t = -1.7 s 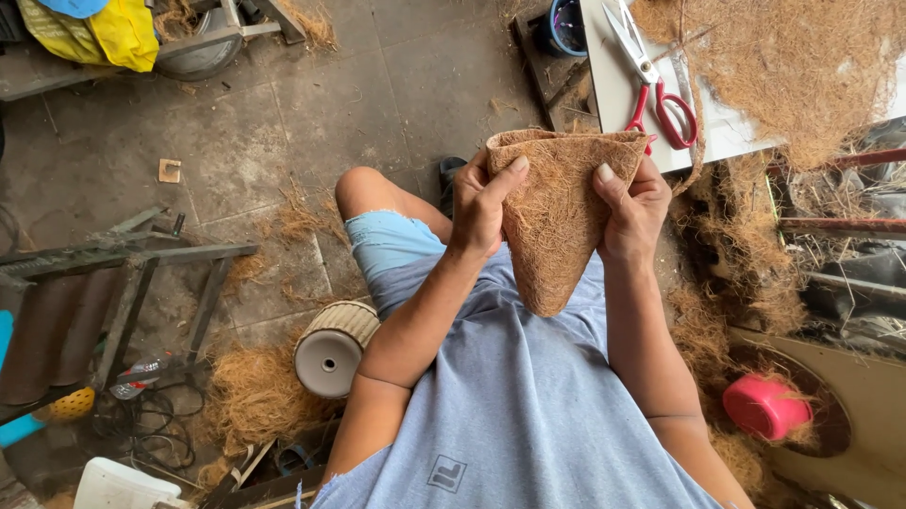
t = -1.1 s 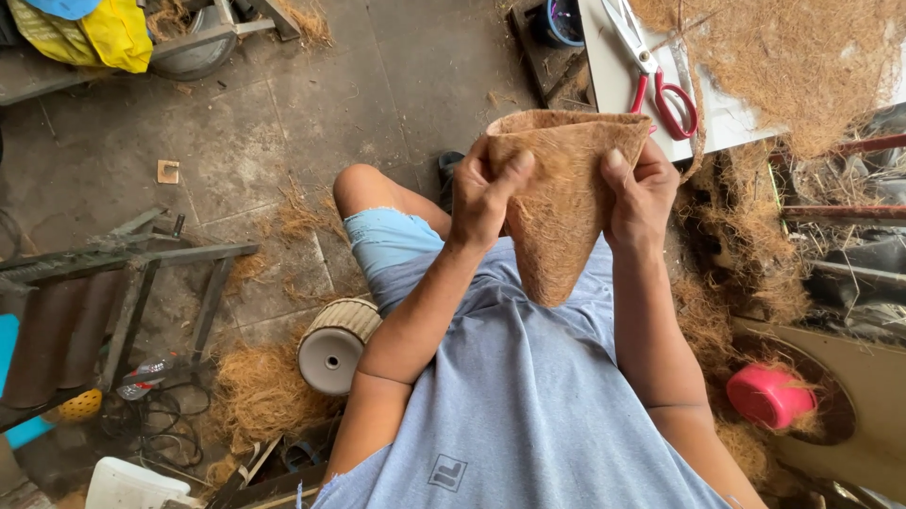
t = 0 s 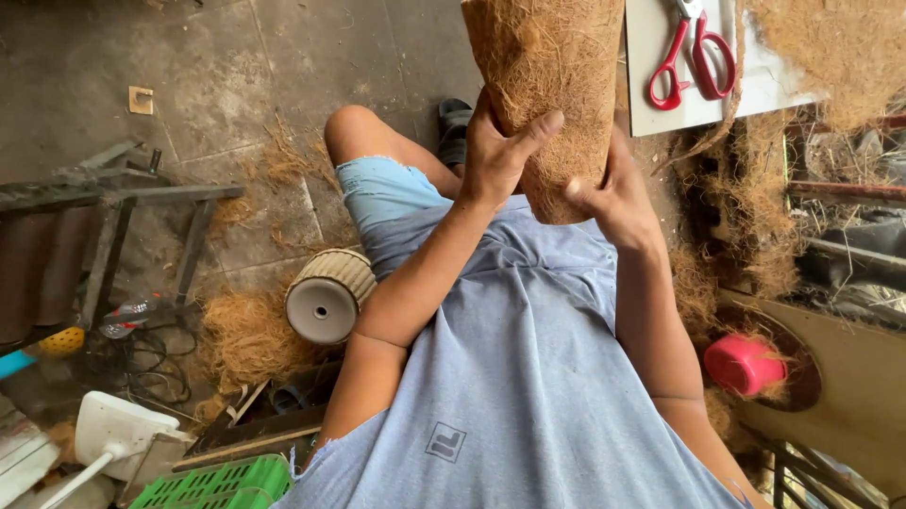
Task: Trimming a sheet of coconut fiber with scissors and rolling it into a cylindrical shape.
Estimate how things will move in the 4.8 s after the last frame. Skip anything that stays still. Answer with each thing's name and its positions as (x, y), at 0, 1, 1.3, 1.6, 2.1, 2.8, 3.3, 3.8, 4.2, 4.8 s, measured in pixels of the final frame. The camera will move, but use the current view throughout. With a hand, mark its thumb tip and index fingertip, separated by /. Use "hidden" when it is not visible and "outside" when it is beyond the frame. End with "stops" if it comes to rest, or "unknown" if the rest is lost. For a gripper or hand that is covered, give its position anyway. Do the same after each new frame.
rolled coconut fiber cone: (552, 92) (582, 134) (573, 155) (575, 157) (567, 157) (543, 145) (481, 152) (469, 150) (473, 135) (514, 166)
left hand: (556, 119)/(528, 78) (592, 139)/(564, 79) (557, 91)/(547, 55) (550, 89)/(544, 68) (545, 89)/(539, 72) (522, 68)/(522, 59) (529, 77)/(509, 86) (534, 90)/(501, 73) (518, 57)/(510, 59) (491, 79)/(488, 95)
right hand: (569, 187)/(576, 108) (611, 109)/(633, 78) (616, 118)/(629, 108) (618, 119)/(630, 110) (652, 97)/(651, 99) (626, 91)/(627, 99) (570, 146)/(544, 113) (588, 99)/(526, 122) (544, 131)/(544, 140) (578, 113)/(579, 111)

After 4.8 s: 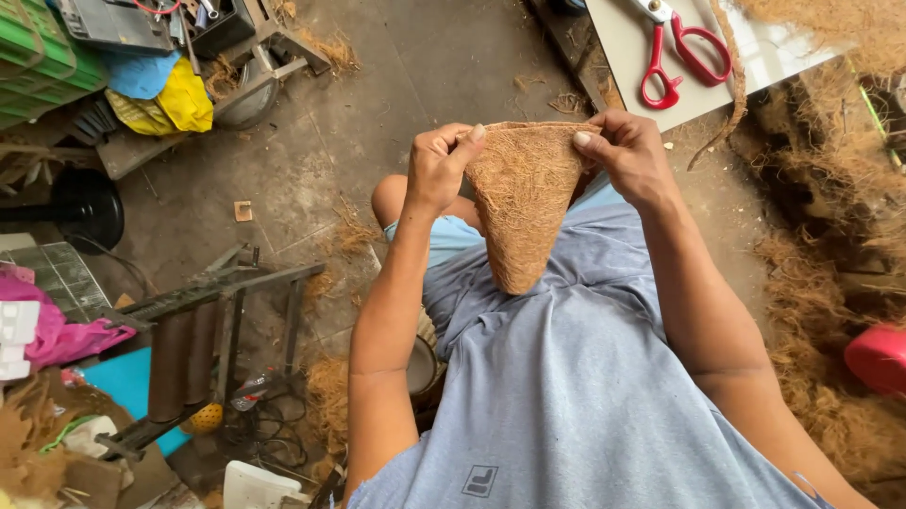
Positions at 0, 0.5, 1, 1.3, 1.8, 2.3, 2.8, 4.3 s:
rolled coconut fiber cone: (525, 198) (534, 62) (466, 92) (434, 102) (404, 69) (440, 49) (447, 50) (509, 54)
red-handled scissors: (661, 14) (661, 14) (661, 14) (658, 17) (660, 31) (595, 132) (602, 128) (622, 125)
left hand: (483, 132)/(485, 145) (567, 220)/(549, 182) (520, 128)/(519, 126) (499, 125)/(496, 147) (495, 79)/(485, 92) (536, 59)/(536, 100) (547, 65)/(542, 110) (588, 108)/(584, 113)
right hand: (575, 137)/(577, 135) (615, 99)/(617, 103) (664, 73)/(676, 53) (680, 79)/(683, 48) (638, 97)/(671, 59) (595, 202)/(587, 141) (600, 201)/(601, 147) (593, 195)/(623, 144)

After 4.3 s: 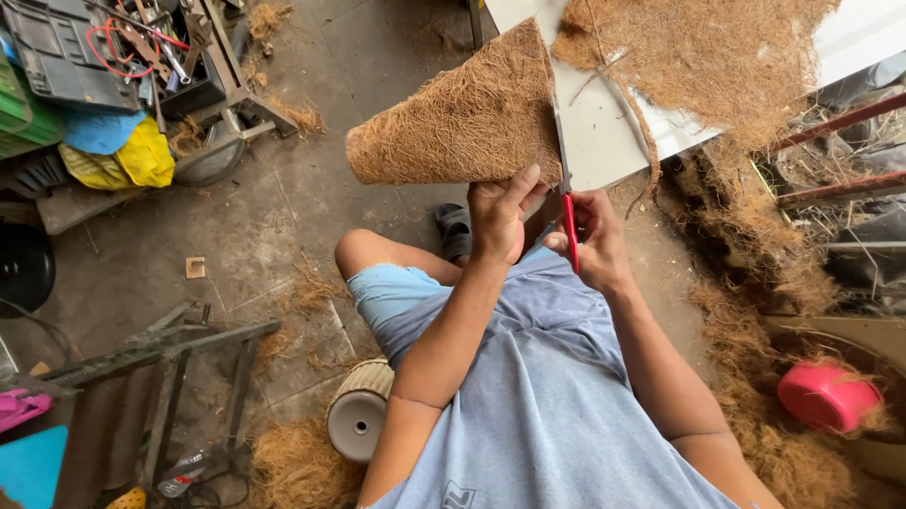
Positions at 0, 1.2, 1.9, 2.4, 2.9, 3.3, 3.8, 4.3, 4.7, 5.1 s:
rolled coconut fiber cone: (467, 120) (527, 187) (543, 205) (557, 206) (566, 214) (569, 218) (573, 222) (571, 223) (569, 224) (557, 225)
red-handled scissors: (565, 181) (621, 195) (626, 205) (631, 203) (635, 204) (636, 205) (637, 208) (633, 208) (633, 210) (621, 204)
left hand: (535, 166)/(532, 170) (549, 122)/(546, 115) (565, 149)/(548, 151) (572, 157)/(568, 149) (579, 169)/(581, 155) (582, 179)/(587, 163) (586, 186)/(592, 172) (585, 191)/(591, 173) (585, 192)/(588, 177) (572, 186)/(576, 172)
right hand: (544, 241)/(567, 198) (626, 265)/(620, 218) (625, 273)/(622, 216) (623, 274)/(631, 217) (625, 281)/(636, 220) (622, 281)/(639, 220) (615, 281)/(643, 226) (610, 283)/(640, 227) (609, 279)/(639, 229) (604, 271)/(630, 217)

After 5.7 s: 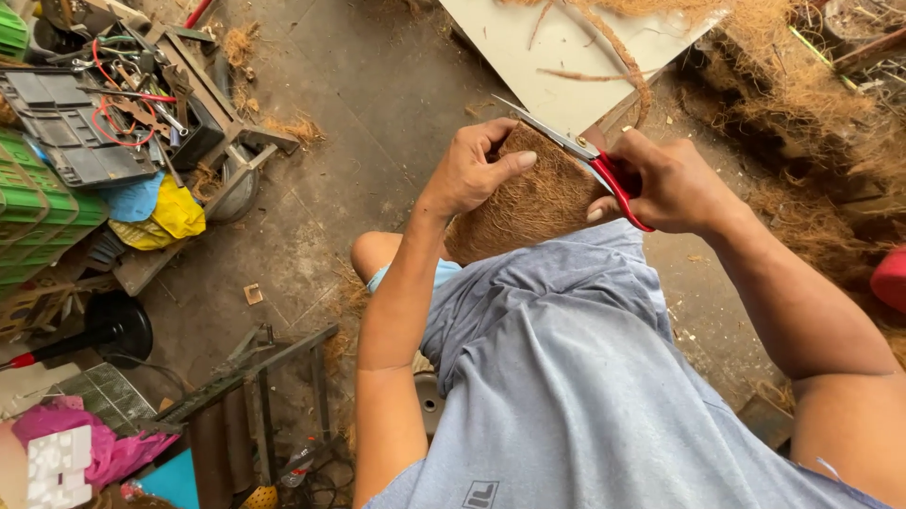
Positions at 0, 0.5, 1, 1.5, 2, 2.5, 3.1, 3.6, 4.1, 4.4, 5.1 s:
rolled coconut fiber cone: (524, 195) (486, 170) (433, 173) (449, 165) (426, 172) (363, 201) (338, 198) (376, 183) (387, 194) (394, 193) (405, 194)
red-handled scissors: (585, 151) (626, 1) outside (585, 9) stops
left hand: (526, 162)/(527, 139) (438, 141)/(438, 136) (382, 162)/(387, 169) (374, 154)/(386, 156) (381, 193)/(423, 148) (336, 225)/(340, 180) (324, 226)/(329, 174) (437, 209)/(316, 199) (440, 206)/(340, 194) (436, 210)/(347, 198) (445, 201)/(375, 201)
right hand: (584, 221)/(604, 166) (605, 61)/(643, 8) (615, 52)/(621, 6) (491, 187)/(486, 150) (482, 191)/(460, 166) (485, 171)/(489, 169) (499, 240)/(437, 237) (454, 182)/(449, 179) (410, 203)/(413, 192) (419, 193)/(422, 194) (455, 190)/(448, 194)

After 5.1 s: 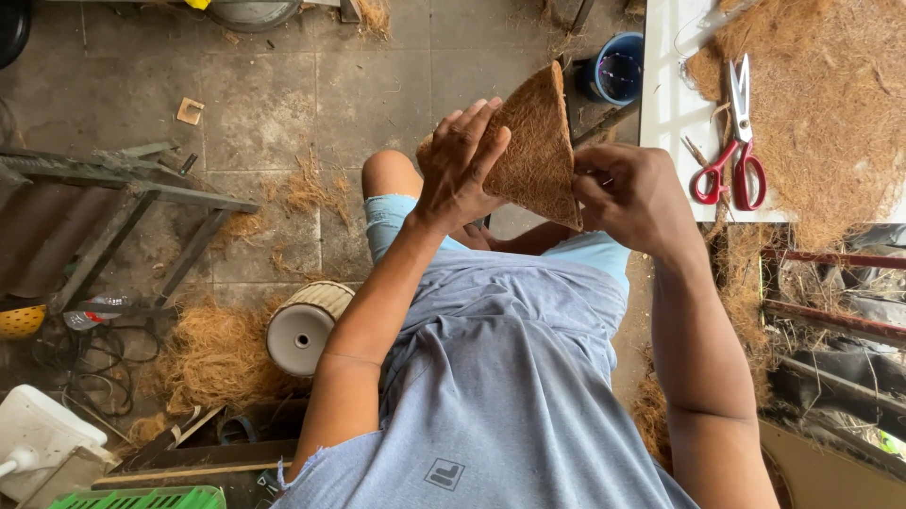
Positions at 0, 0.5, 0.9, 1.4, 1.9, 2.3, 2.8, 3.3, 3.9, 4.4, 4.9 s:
rolled coconut fiber cone: (524, 148) (524, 130) (522, 144) (527, 141) (535, 126) (512, 123) (502, 142) (545, 164) (553, 176) (546, 183) (551, 184)
left hand: (526, 180)/(506, 132) (549, 187)/(525, 170) (535, 179)/(514, 191) (517, 184)/(509, 197) (475, 152)/(508, 160) (533, 158)/(500, 129) (509, 182)/(497, 133) (538, 238)/(519, 147) (557, 181)/(551, 140) (569, 174)/(562, 123) (575, 157)/(568, 105)
right hand: (579, 180)/(567, 178) (542, 183)/(541, 181) (551, 185)/(551, 185) (560, 159)/(569, 144) (583, 179)/(575, 162) (574, 224)/(576, 206) (532, 240)/(540, 232) (572, 238)/(614, 147) (570, 194)/(577, 126) (569, 203)/(568, 147) (724, 168)/(747, 173)

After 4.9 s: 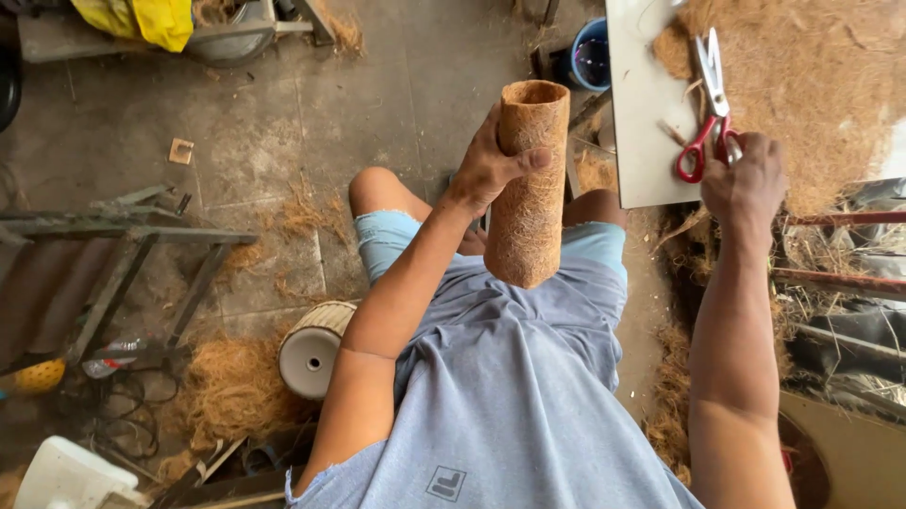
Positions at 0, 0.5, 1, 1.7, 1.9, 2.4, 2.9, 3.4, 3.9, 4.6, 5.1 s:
rolled coconut fiber cone: (528, 184) (526, 164) (519, 177) (519, 178) (524, 183) (522, 198) (516, 227) (522, 231) (572, 139) (557, 92) (549, 123)
red-handled scissors: (719, 106) (717, 109) (742, 108) (704, 156) (648, 170) (651, 183) (636, 200) (656, 194) (680, 120) (674, 114) (674, 114)
left hand: (546, 156)/(536, 104) (555, 149)/(536, 96) (560, 155)/(555, 103) (565, 173)/(561, 106) (566, 187)/(559, 96) (557, 203)/(589, 144) (526, 226)/(590, 183) (528, 230)/(580, 201) (594, 163)/(569, 67) (515, 54)/(499, 24) (532, 128)/(497, 89)
right hand: (705, 144)/(730, 146) (702, 162)/(713, 163) (719, 150)/(747, 145) (700, 223)/(716, 187) (660, 240)/(669, 204) (659, 252)/(676, 220) (665, 272)/(669, 228) (668, 262)/(682, 227) (663, 167)/(687, 170) (708, 164)/(665, 174) (616, 173)/(619, 178)

